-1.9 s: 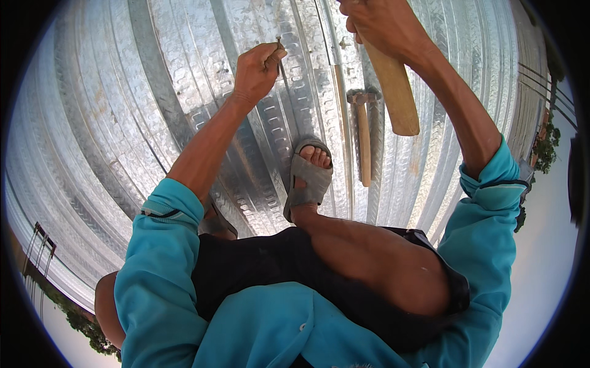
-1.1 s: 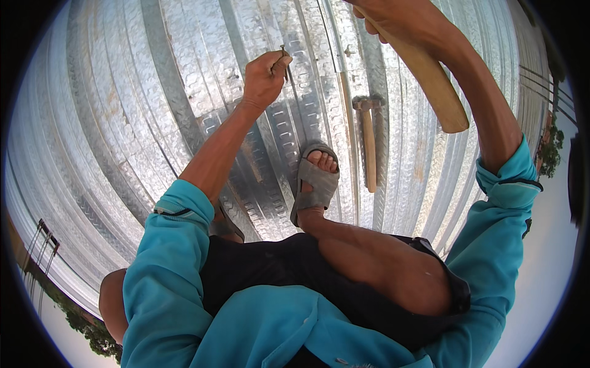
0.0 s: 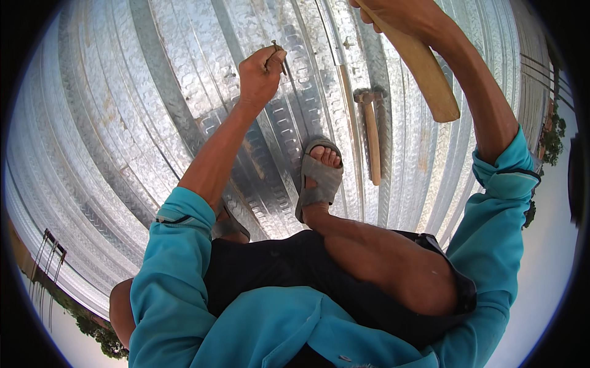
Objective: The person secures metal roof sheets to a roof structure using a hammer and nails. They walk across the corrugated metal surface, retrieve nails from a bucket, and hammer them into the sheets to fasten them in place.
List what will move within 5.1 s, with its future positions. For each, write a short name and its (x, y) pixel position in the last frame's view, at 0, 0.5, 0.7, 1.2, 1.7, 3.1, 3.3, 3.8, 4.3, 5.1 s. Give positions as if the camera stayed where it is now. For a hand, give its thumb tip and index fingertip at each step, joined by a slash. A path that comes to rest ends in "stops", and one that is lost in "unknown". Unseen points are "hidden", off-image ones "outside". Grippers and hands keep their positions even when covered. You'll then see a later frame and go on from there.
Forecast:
hatchet with wooden handle: (401, 39) (378, 38) (371, 41) (440, 60) (483, 105) (472, 39) (463, 55) (497, 54) (499, 55) (466, 48)
bunch of metal nails: (276, 55) (279, 55) (286, 53) (270, 39) (394, 31) (398, 34) (401, 38) (402, 38) (398, 34) (396, 35)
left hand: (281, 53)/(281, 53) (287, 53)/(283, 50) (296, 58)/(291, 55) (285, 33)/(285, 34) (402, 33)/(399, 32) (406, 37)/(402, 34) (405, 38)/(402, 35) (407, 41)/(403, 38) (405, 37)/(399, 36) (403, 38)/(398, 38)
right hand: outside (314, 12)/outside (324, 15)/outside (415, 4)/outside (475, 91)/(480, 75) (450, 17)/(444, 5) (441, 32)/(437, 22) (457, 4)/outside (466, 7)/outside (446, 23)/(443, 14)

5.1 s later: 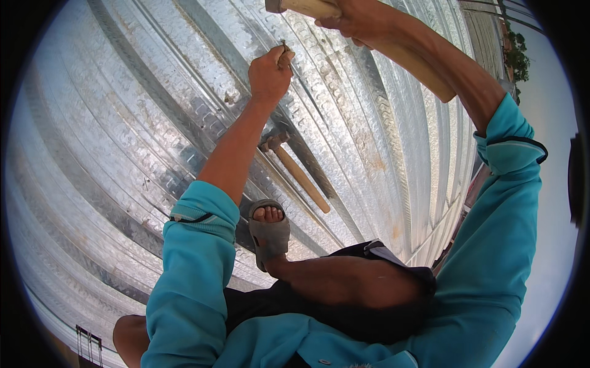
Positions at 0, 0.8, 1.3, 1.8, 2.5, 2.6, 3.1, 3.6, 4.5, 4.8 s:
hatchet with wooden handle: (364, 32) (365, 41) (375, 43) (392, 50) (388, 44) (352, 47) (363, 75) (275, 132) (221, 121) (195, 112)
bunch of metal nails: (284, 53) (285, 53) (286, 53) (276, 55) (291, 52) (290, 61) (210, 99) (129, 160) (175, 143) (170, 151)
left hand: (292, 54)/(288, 55) (293, 53)/(288, 51) (297, 54)/(289, 53) (284, 52)/(281, 54) (297, 54)/(290, 53) (294, 57)/(288, 55) (206, 36)/(204, 29) (136, 161)/(135, 151) (183, 147)/(181, 140) (173, 156)/(172, 151)
right hand: (320, 15)/(319, 3) (326, 25)/(321, 13) (322, 23)/(321, 17) (349, 16)/(346, 1) (320, 23)/(317, 16) (323, 42)/(319, 34) (334, 60)/(338, 41) (245, 145)/(247, 112) (168, 134)/(170, 105) (166, 129)/(167, 100)

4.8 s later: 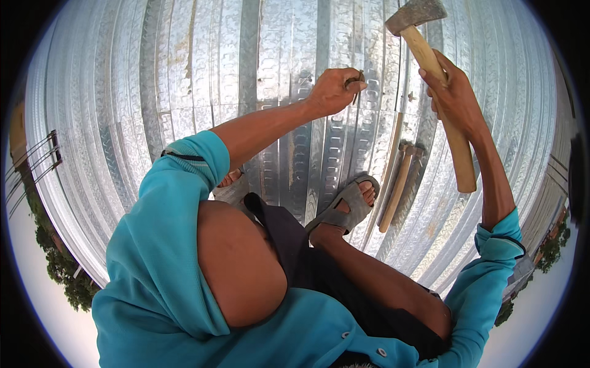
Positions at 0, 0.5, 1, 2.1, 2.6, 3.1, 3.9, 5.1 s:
hatchet with wooden handle: (440, 87) (366, 82) (284, 64) (264, 25) (267, 43) (278, 50) (269, 64) (273, 53)
bunch of metal nails: (358, 82) (205, 74) (216, 76) (213, 77) (217, 79) (224, 78) (217, 77) (195, 73)
left hand: (360, 87)/(356, 83) (214, 76)/(215, 72) (218, 80)/(219, 77) (216, 80)/(219, 79) (219, 81)/(222, 78) (225, 82)/(227, 76) (223, 80)/(222, 76) (204, 72)/(207, 69)
right hand: (420, 74)/(420, 61) (347, 86)/(351, 63) (250, 71)/(260, 49) (212, 12)/outside (222, 27)/(233, 14) (231, 31)/(243, 19) (228, 62)/(239, 49) (231, 48)/(244, 36)

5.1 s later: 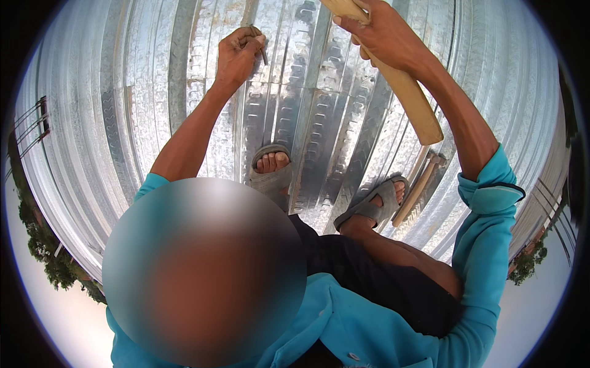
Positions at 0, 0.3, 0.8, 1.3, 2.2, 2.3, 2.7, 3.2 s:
hatchet with wooden handle: (380, 53) (419, 127) (407, 193) (410, 219) (478, 245) (481, 238) (481, 227) (516, 195)
small hammer with wooden handle: (419, 186) (419, 186) (411, 183) (416, 208) (476, 249) (479, 243) (479, 226) (504, 223)
bunch of metal nails: (254, 39) (261, 23) (338, 99) (293, 154) (506, 153) (509, 150) (500, 144) (502, 148)
left hand: (267, 41)/(268, 38) (273, 27)/(273, 24) (346, 101)/(340, 98) (298, 177)/(289, 163) (507, 159)/(503, 152) (510, 156)/(506, 148) (502, 148)/(500, 144) (504, 151)/(501, 147)
right hand: (341, 31)/(346, 21) (412, 128)/(420, 117) (401, 188)/(412, 187) (408, 218)/(414, 212) (477, 243)/(480, 242) (480, 236)/(483, 236) (479, 224)/(481, 224) (517, 190)/(515, 186)

